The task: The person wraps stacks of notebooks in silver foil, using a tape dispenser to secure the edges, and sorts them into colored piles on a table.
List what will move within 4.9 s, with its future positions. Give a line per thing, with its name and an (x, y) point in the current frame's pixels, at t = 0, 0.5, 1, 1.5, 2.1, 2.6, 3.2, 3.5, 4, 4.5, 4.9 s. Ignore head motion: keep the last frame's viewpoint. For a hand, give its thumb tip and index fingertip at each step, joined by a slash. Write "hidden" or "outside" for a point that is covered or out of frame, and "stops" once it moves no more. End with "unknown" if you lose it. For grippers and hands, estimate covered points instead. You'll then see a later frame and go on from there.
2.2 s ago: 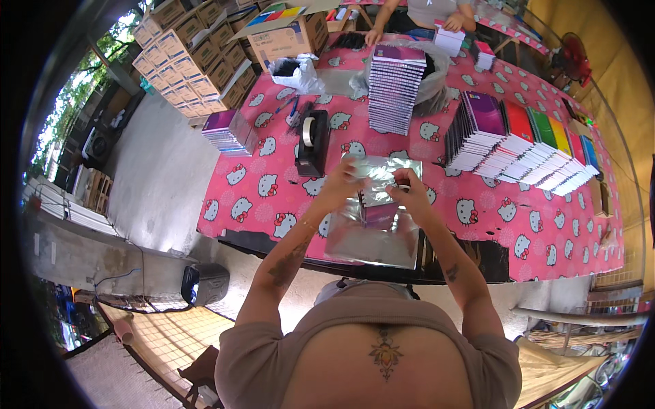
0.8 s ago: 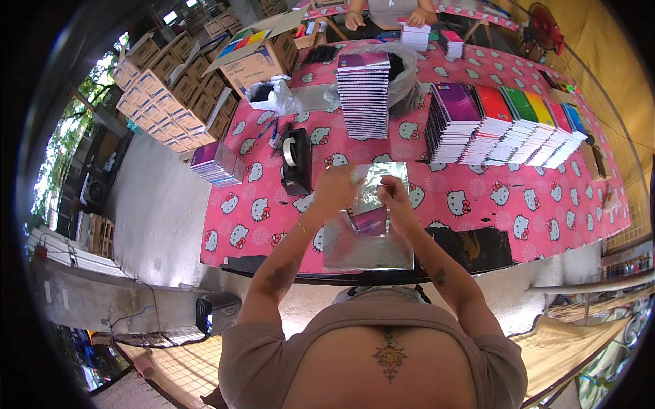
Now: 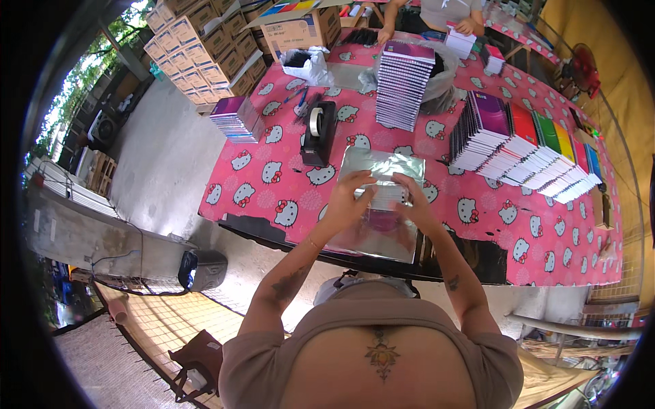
plastic-wrapped notebook bundle with purple cover: (383, 210) (367, 210) (357, 209) (379, 204) (387, 200) (386, 202) (390, 201) (385, 204) stops
left hand: (372, 189)/(369, 173) (311, 144)/(312, 144) (352, 180)/(360, 174) (377, 185)/(382, 181) (369, 182)/(374, 178) (376, 189)/(380, 187) (381, 174)/(380, 154) (374, 201)/(382, 177) (379, 199)/(384, 190) (384, 187)/(383, 186) (313, 139)/(304, 133)
right hand: (390, 204)/(393, 183) (367, 206)/(371, 192) (366, 202)/(373, 186) (397, 222)/(403, 198) (400, 214)/(421, 188) (392, 229)/(396, 203) (409, 192)/(404, 178) (393, 199)/(391, 180) (392, 208)/(394, 189) (391, 197)/(395, 185) (390, 196)/(389, 189)

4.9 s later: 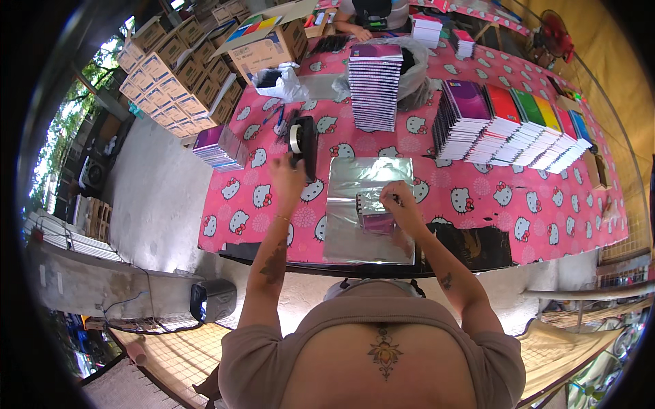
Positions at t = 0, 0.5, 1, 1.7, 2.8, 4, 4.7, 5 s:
plastic-wrapped notebook bundle with purple cover: (377, 211) (375, 212) (379, 210) (325, 179) (214, 136) stops
blue spiral notebook: (579, 126) (579, 126) (579, 126) (579, 126) (579, 126) (529, 216) (546, 217) (546, 217)
yellow spiral notebook: (547, 113) (547, 113) (547, 113) (547, 113) (547, 113) (547, 113) (585, 127) (601, 141)
green spiral notebook: (527, 108) (527, 108) (527, 108) (527, 108) (527, 108) (527, 108) (581, 121) (565, 117)
left hand: (298, 156)/(287, 152) (288, 176)/(290, 179) (381, 195)/(375, 186) (321, 199)/(303, 172) (401, 117)/(390, 95) (514, 236)/(520, 221) (550, 121)/(557, 114) (526, 126)/(532, 120)
right hand: (382, 200)/(380, 194) (382, 200)/(379, 183) (385, 200)/(387, 178) (368, 215)/(378, 173) (538, 191)/(552, 178) (528, 222)/(530, 213) (554, 154)/(563, 137) (567, 148)/(569, 138)

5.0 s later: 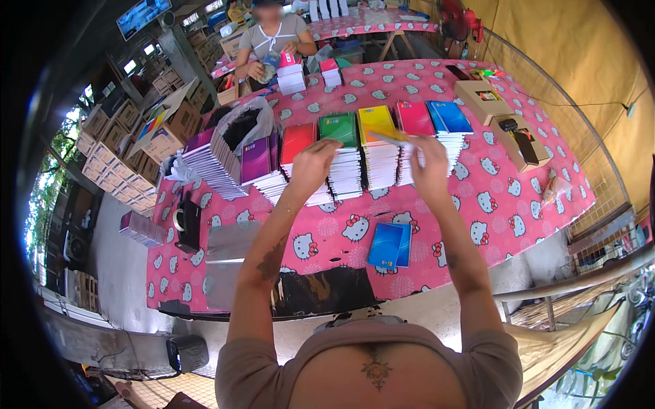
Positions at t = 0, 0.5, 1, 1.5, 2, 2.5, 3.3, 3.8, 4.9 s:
stack of assorted spiral notebooks: hidden hidden hidden hidden hidden hidden hidden (382, 246) (295, 279)
blue spiral notebook: (386, 245) (386, 245) (386, 245) (386, 245) (386, 245) (386, 245) (403, 240) (410, 238) hidden
yellow spiral notebook: (391, 136) (399, 265) (399, 265) (399, 265) (399, 265) hidden hidden hidden hidden
green spiral notebook: (337, 130) (374, 257) (374, 271) (374, 271) (374, 271) (374, 271) hidden hidden hidden
pink spiral notebook: (414, 118) (414, 118) (423, 130) (393, 247) (393, 247) hidden hidden hidden hidden
red spiral notebook: (297, 141) (297, 141) (305, 145) (371, 265) (371, 265) (371, 265) (371, 265) hidden hidden
yellow spiral notebook: hidden (382, 124) (382, 124) (382, 124) (390, 147) (404, 245) hidden hidden hidden
green spiral notebook: hidden (343, 131) (343, 131) (343, 131) (340, 132) (386, 240) hidden hidden hidden
purple spiral notebook: (256, 160) (256, 160) (256, 160) (256, 160) (256, 160) (256, 160) (389, 233) (377, 242) hidden
left hand: (335, 153)/(339, 143) (394, 226)/(386, 228) (293, 167)/(295, 151) (361, 208)/(362, 189) (329, 154)/(336, 141) (334, 211)/(337, 190) (368, 226)/(367, 205) (361, 239)/(355, 225) (303, 295)/(291, 261)
right hand: (417, 152)/(410, 140) (408, 220)/(397, 214) (429, 167)/(426, 151) (399, 174)/(401, 150) (408, 167)/(404, 155) (409, 252)/(415, 244) (399, 226)/(395, 221) (401, 236)/(417, 228) (290, 293)/(312, 264)

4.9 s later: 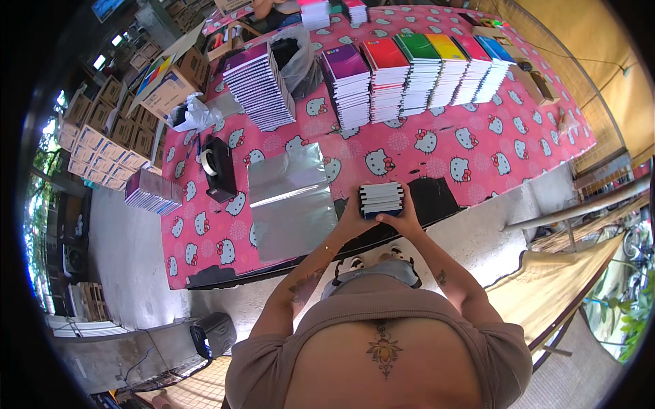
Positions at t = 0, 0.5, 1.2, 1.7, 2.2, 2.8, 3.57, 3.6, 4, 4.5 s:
stack of assorted spiral notebooks: (381, 199) (381, 200) (341, 202) (287, 195) stops
clear plastic wrapping sheet: (292, 200) (292, 200) (292, 200) (292, 200) (292, 222) (289, 221) (290, 218) (289, 218) (280, 189) (289, 185)
left hand: (386, 218)/(367, 182) (377, 220)/(360, 181) (329, 193)/(324, 193) (279, 185)/(270, 199) (279, 243)/(276, 239) (275, 245)/(274, 241) (275, 238)/(275, 233) (269, 235)/(271, 231) (258, 202)/(263, 202) (286, 164)/(285, 164)
right hand: (375, 218)/(392, 181) (371, 215)/(386, 183) (367, 205)/(368, 184) (309, 185)/(321, 181) (325, 237)/(319, 233) (316, 233)/(315, 228) (321, 236)/(313, 217) (321, 233)/(313, 215) (286, 227)/(277, 205) (289, 226)/(280, 205)

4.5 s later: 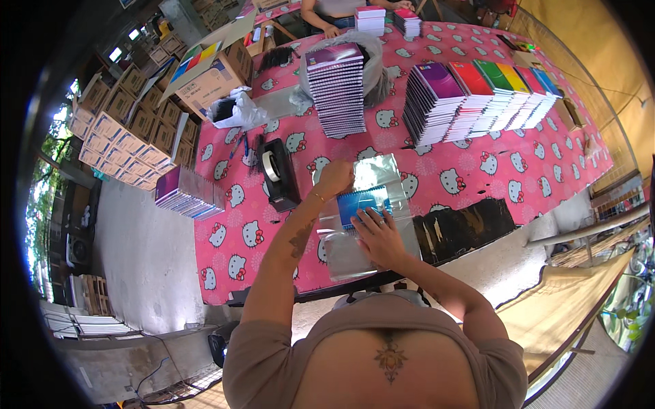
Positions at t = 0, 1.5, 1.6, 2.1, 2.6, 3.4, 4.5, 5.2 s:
left hand: (352, 177)/(349, 176) (350, 164)/(347, 154) (357, 168)/(351, 162) (357, 196)/(356, 192) (364, 206)/(361, 199) (363, 215)/(363, 205) (328, 226)/(321, 215) (276, 211)/(272, 216)
right hand: (362, 243)/(356, 221) (364, 241)/(354, 219) (365, 240)/(356, 219) (359, 240)/(352, 218) (363, 235)/(359, 212) (379, 208)/(377, 189) (375, 227)/(370, 210) (375, 229)/(370, 215)

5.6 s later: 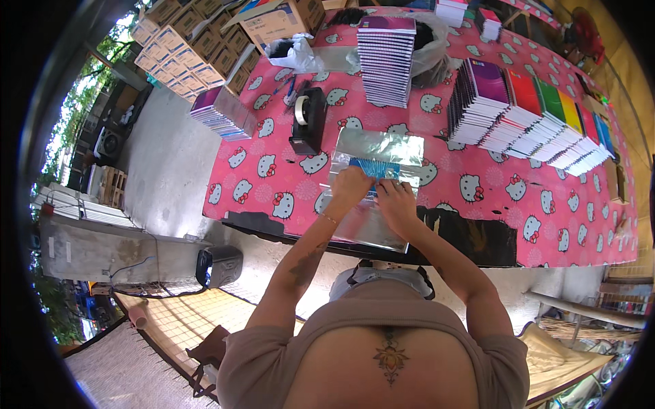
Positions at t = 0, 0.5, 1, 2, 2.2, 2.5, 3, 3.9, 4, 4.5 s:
stack of assorted spiral notebooks: (374, 177) (371, 179) (372, 179) (364, 188) (363, 188) (370, 181) stops
clear plastic wrapping sheet: (372, 178) (369, 179) (369, 168) (349, 176) (349, 175) (367, 172) (367, 169) (363, 170) (362, 171) (370, 178)
left hand: (373, 177)/(362, 183) (382, 205)/(379, 190) (337, 177)/(335, 160) (334, 173)/(340, 165) (339, 172)/(345, 163) (357, 164)/(362, 161) (354, 157)/(347, 134) (339, 169)/(346, 159) (340, 171)/(348, 164) (375, 159)/(359, 122)
right hand: (381, 199)/(379, 187) (373, 170)/(377, 161) (398, 154)/(394, 138) (344, 190)/(344, 172) (346, 190)/(345, 170) (385, 199)/(381, 175) (382, 155)/(375, 142) (380, 164)/(373, 159) (373, 171)/(368, 159) (369, 180)/(368, 151)

